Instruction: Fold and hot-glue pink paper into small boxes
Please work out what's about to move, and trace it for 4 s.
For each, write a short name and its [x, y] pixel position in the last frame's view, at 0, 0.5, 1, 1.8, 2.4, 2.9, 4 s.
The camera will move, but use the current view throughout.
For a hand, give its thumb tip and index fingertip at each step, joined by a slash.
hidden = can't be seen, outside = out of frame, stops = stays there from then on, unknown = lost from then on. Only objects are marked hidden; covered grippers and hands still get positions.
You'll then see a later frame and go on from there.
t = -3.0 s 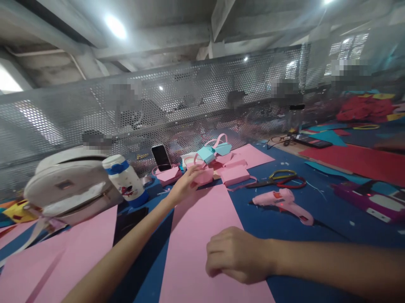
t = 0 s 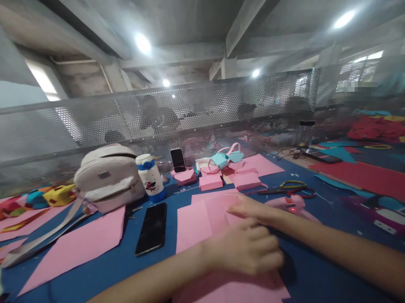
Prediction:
creased pink paper sheet: [237, 244] [237, 267] [244, 282] [225, 239] [224, 236] stops
left hand: [274, 261]/[271, 254] [207, 234]/[199, 228] [209, 238]/[214, 233] [220, 255]/[219, 223] [215, 248]/[221, 230] [215, 241]/[221, 231] [215, 240]/[221, 230]
right hand: [225, 208]/[218, 204] [237, 219]/[224, 214] [233, 222]/[224, 223] [232, 243]/[220, 221] [231, 233]/[220, 221] stops

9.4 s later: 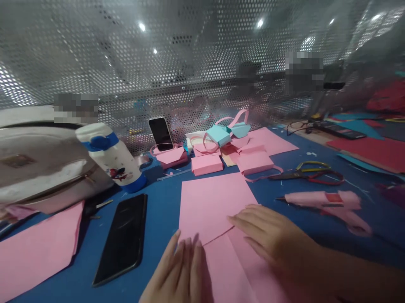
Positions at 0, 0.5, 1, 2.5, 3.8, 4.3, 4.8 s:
creased pink paper sheet: [237, 274] [246, 302] outside [225, 252] [215, 230] [215, 233] [216, 238]
left hand: [201, 275]/[203, 247] [182, 234]/[183, 244] [191, 207]/[203, 213] outside unknown
right hand: [248, 233]/[227, 221] [249, 236]/[242, 235] outside [269, 289]/[281, 302] [256, 253]/[256, 264] [259, 255]/[261, 267] [247, 292]/[255, 282]

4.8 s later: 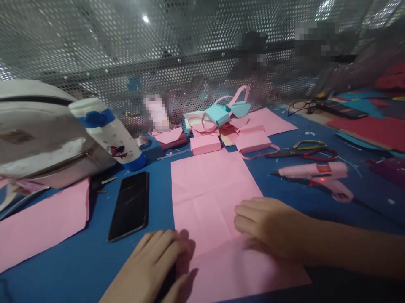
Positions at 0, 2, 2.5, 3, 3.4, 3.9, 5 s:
right hand: [237, 243]/[244, 236] [220, 234]/[220, 243] [238, 247]/[221, 243] [247, 237]/[242, 235] [235, 228]/[244, 233] [241, 224]/[245, 233] [300, 219]/[285, 224]

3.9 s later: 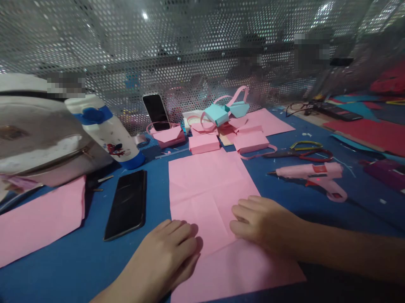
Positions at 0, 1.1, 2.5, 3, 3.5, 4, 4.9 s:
creased pink paper sheet: [209, 202] [216, 201] [217, 206] [220, 201] outside outside [269, 291]
left hand: [196, 241]/[197, 252] [187, 261]/[210, 249] outside/[185, 280] [245, 242]/[242, 241] unknown
right hand: [238, 222]/[243, 232] [297, 218]/[281, 223] [292, 234]/[280, 229] [300, 227]/[277, 224] [323, 214]/[304, 215] [254, 277]/[247, 267] [227, 254]/[234, 246]

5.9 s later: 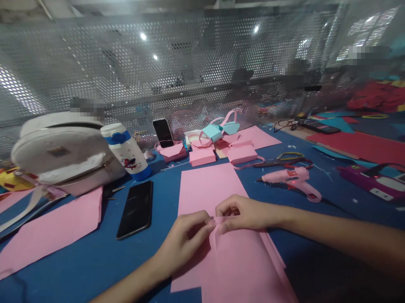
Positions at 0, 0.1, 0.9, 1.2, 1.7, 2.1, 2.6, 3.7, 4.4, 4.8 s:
left hand: [215, 223]/[211, 239] [215, 222]/[212, 237] [221, 222]/[212, 233] [215, 224]/[214, 235] [222, 228]/[209, 232] [220, 231]/[209, 234] [222, 238]/[208, 241] [218, 253]/[207, 254] [219, 251]/[209, 256] [217, 253]/[205, 255]

